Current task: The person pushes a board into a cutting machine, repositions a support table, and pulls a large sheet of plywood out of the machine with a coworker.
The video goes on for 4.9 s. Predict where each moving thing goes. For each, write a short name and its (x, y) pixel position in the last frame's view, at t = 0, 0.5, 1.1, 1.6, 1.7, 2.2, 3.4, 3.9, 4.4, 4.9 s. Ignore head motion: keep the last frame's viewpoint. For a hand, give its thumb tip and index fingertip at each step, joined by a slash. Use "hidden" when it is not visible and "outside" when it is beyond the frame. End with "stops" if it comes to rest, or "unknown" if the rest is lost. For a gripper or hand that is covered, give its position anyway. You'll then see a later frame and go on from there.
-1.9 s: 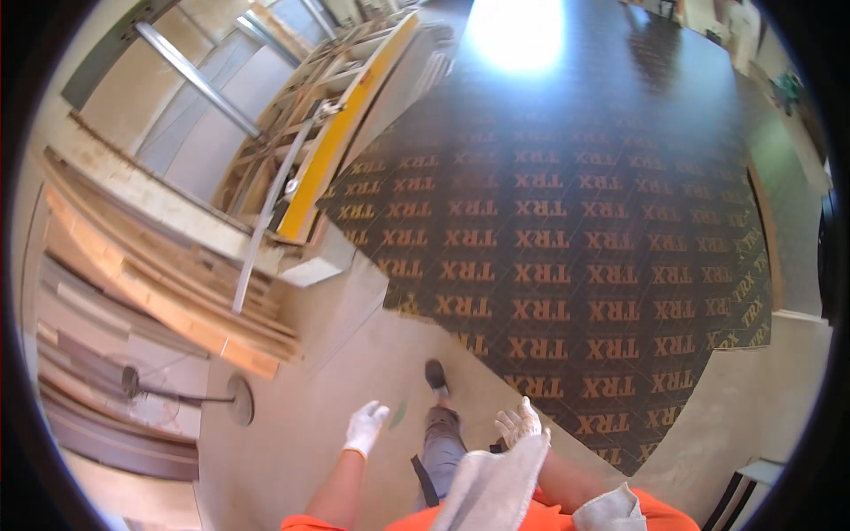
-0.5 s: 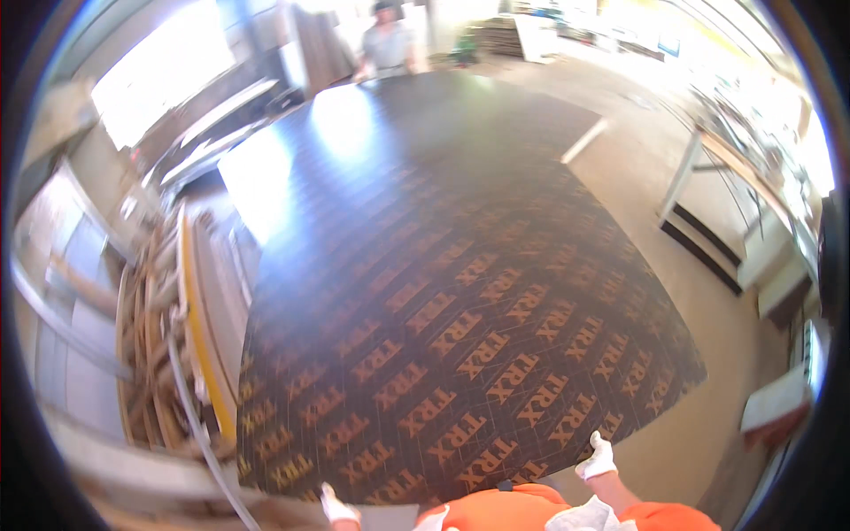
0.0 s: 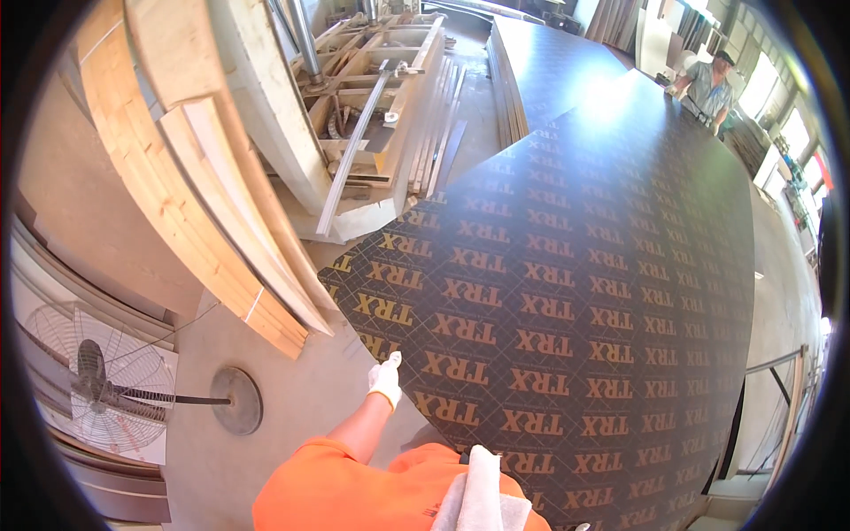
large dark TRX plywood sheet: (598, 246) (610, 257) (626, 283) (623, 277) (622, 279) (621, 271) (604, 271) (630, 293) (644, 328) (616, 400)
left hand: (398, 348)/(388, 361) (357, 319)/(366, 321) (340, 288)/(351, 298) (348, 301)/(356, 310) (345, 305)/(353, 314) (360, 319)/(372, 327) (377, 246)/(386, 222) (405, 350)/(431, 315) (414, 378)/(456, 338) (294, 359)/(319, 333)
right hand: (577, 525)/(563, 520) (561, 503)/(552, 490) (545, 493)/(517, 496) (549, 500)/(525, 497) (546, 503)/(521, 505) (566, 503)/(562, 496) (476, 375)/(501, 383) (532, 451)/(555, 457) (545, 484)/(566, 490) (410, 485)/(448, 487)

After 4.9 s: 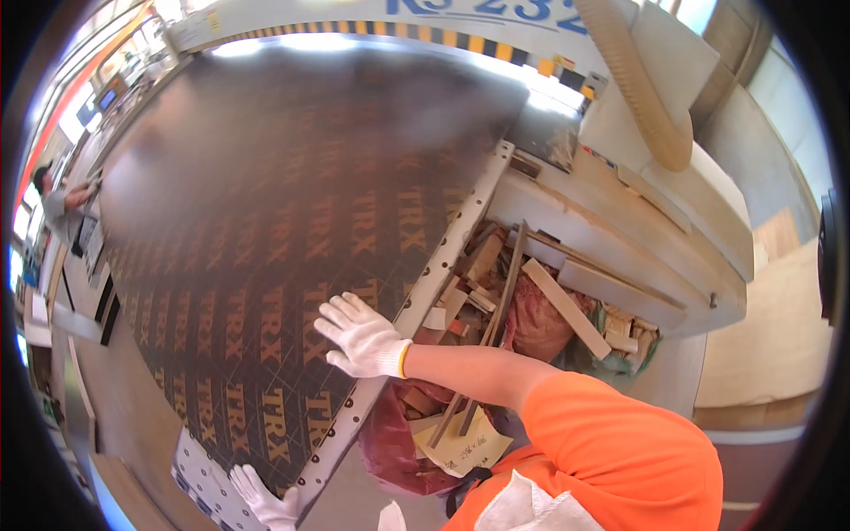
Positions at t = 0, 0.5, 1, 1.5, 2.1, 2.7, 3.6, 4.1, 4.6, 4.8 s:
large dark TRX plywood sheet: (279, 192) (304, 161) (316, 177) (246, 271) (206, 365) (210, 446) (208, 355) (199, 424) stops
blue marker pen with red end: (596, 155) (596, 155) (590, 149) (558, 148) (409, 315) (408, 312) (407, 306) (192, 468) (200, 460) (192, 450)
left hand: (290, 492)/(244, 468) (310, 485)/(266, 457) (329, 445)/(282, 422) (355, 449)/(302, 432) (336, 490)/(288, 487) (333, 489)/(287, 483) stops
right hand: (331, 355)/(322, 319) (508, 193)/(503, 174) (603, 157)/(602, 153) (552, 154)/(549, 148) (403, 295)/(393, 271) unknown

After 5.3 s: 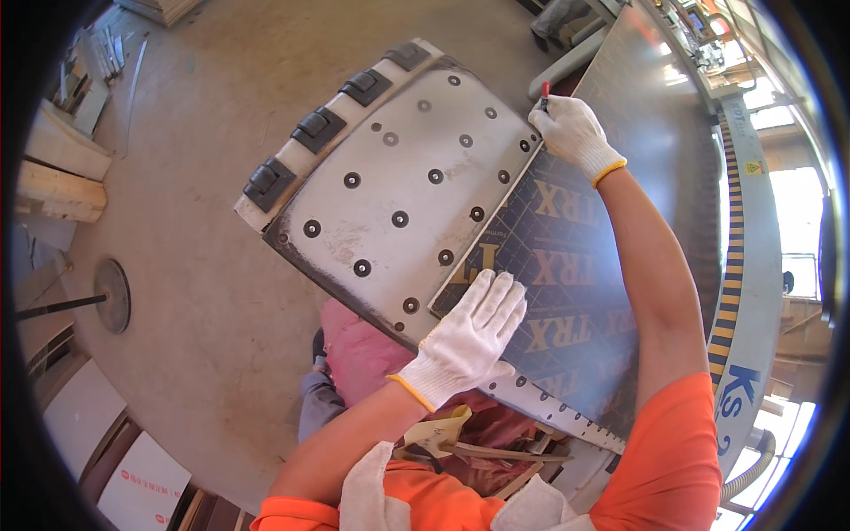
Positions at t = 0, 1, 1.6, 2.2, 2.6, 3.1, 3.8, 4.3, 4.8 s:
blue marker pen with red end: (545, 101) (597, 237) (568, 290) (577, 284) (565, 323) (565, 491) (569, 496) hidden hidden
left hand: (506, 369)/(519, 300) (504, 368)/(518, 306) (513, 364)/(512, 292) (515, 334)/(527, 262) (475, 249)/(492, 186) (377, 395)/(392, 374) (377, 459)/(371, 431) (336, 476)/(320, 448) (224, 457)/(223, 449)
right hand: (535, 112)/(544, 125) (579, 224)/(585, 200) (555, 291)/(571, 266) (566, 285)/(581, 263) (559, 325)/(575, 313) (566, 489)/(561, 491) (567, 494)/(567, 497) (540, 489)/(541, 489) (422, 440)/(436, 430)

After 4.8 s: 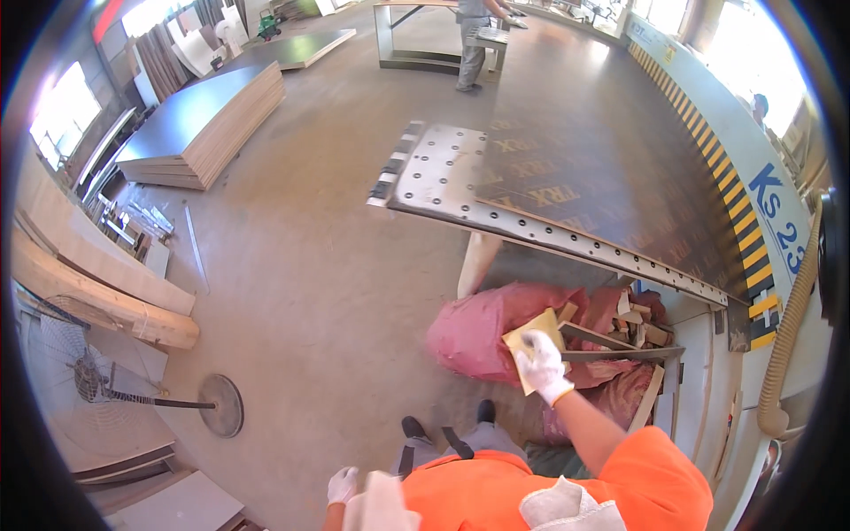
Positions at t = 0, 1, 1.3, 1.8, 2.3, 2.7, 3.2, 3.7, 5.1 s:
left hand: (356, 471)/(355, 471) (289, 318)/(289, 324) (296, 282)/(294, 289) (257, 211)/(253, 218) (323, 175)/(323, 179) (365, 138)/(363, 144) (409, 123)/(406, 128) (423, 122)/(419, 124) (443, 123)/(440, 129)
right hand: (517, 348)/(524, 334) (485, 193)/(500, 175) (490, 196)/(505, 177) (503, 205)/(526, 190) (491, 217)/(521, 202) (489, 185)/(523, 191) (503, 194)/(529, 215) (507, 176)/(530, 198) (504, 154)/(519, 168)

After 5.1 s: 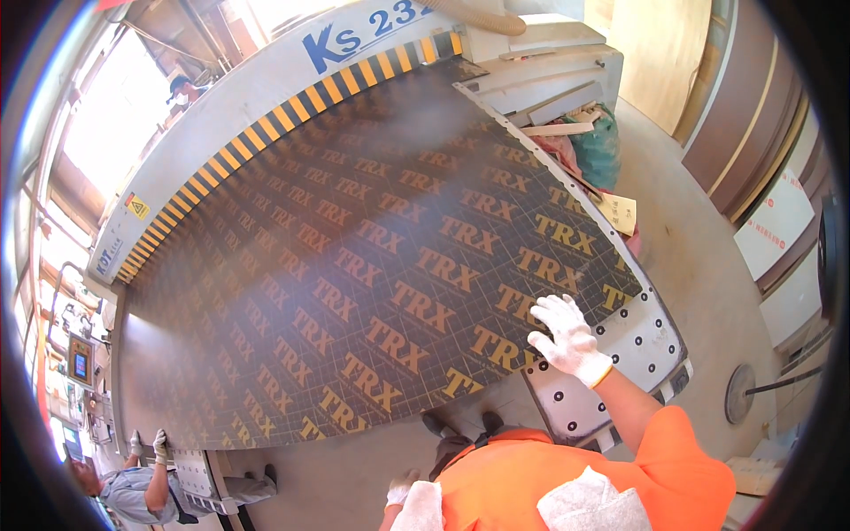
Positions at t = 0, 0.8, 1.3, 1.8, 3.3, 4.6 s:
large dark TRX plywood sheet: (325, 259) (331, 268) (336, 266) (325, 268) (293, 285) (289, 222)
left hand: (415, 472)/(414, 471) (399, 458)/(404, 454) (361, 469)/(371, 463) (357, 470)/(370, 460) (337, 432)/(354, 431) (306, 252)/(280, 253)
right hand: (530, 339)/(533, 311) (497, 380)/(493, 348) (502, 380)/(497, 349) (514, 376)/(507, 346) (548, 385)/(536, 350) (453, 155)/(447, 144)

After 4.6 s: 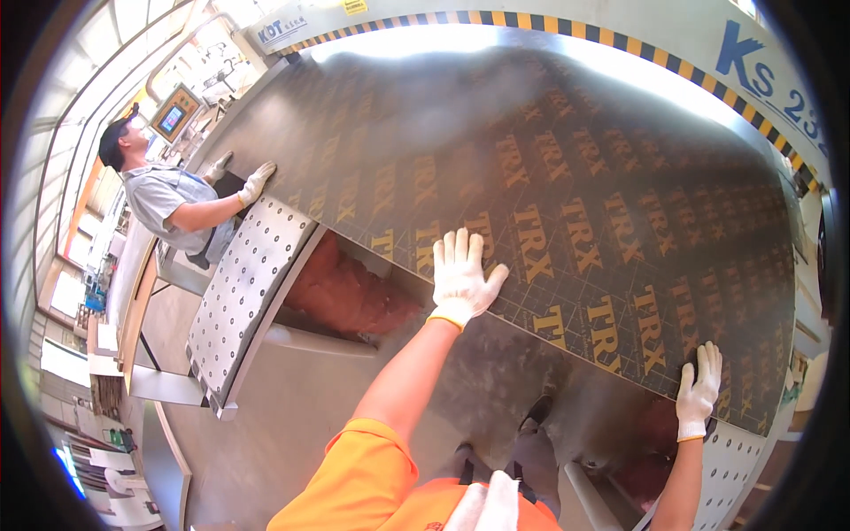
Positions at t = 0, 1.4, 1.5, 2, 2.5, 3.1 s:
large dark TRX plywood sheet: (518, 186) (526, 139) (551, 150) (549, 126) (559, 155) hidden
left hand: (499, 273)/(476, 239) (524, 168)/(502, 154) (534, 164)/(512, 149) (540, 141)/(515, 122) (546, 150)/(525, 136) (527, 138)/(516, 133)
right hand: (690, 373)/(701, 353) (696, 242)/(707, 224) (697, 234)/(707, 218) (691, 196)/(698, 182) (692, 203)/(698, 192) (694, 207)/(694, 196)

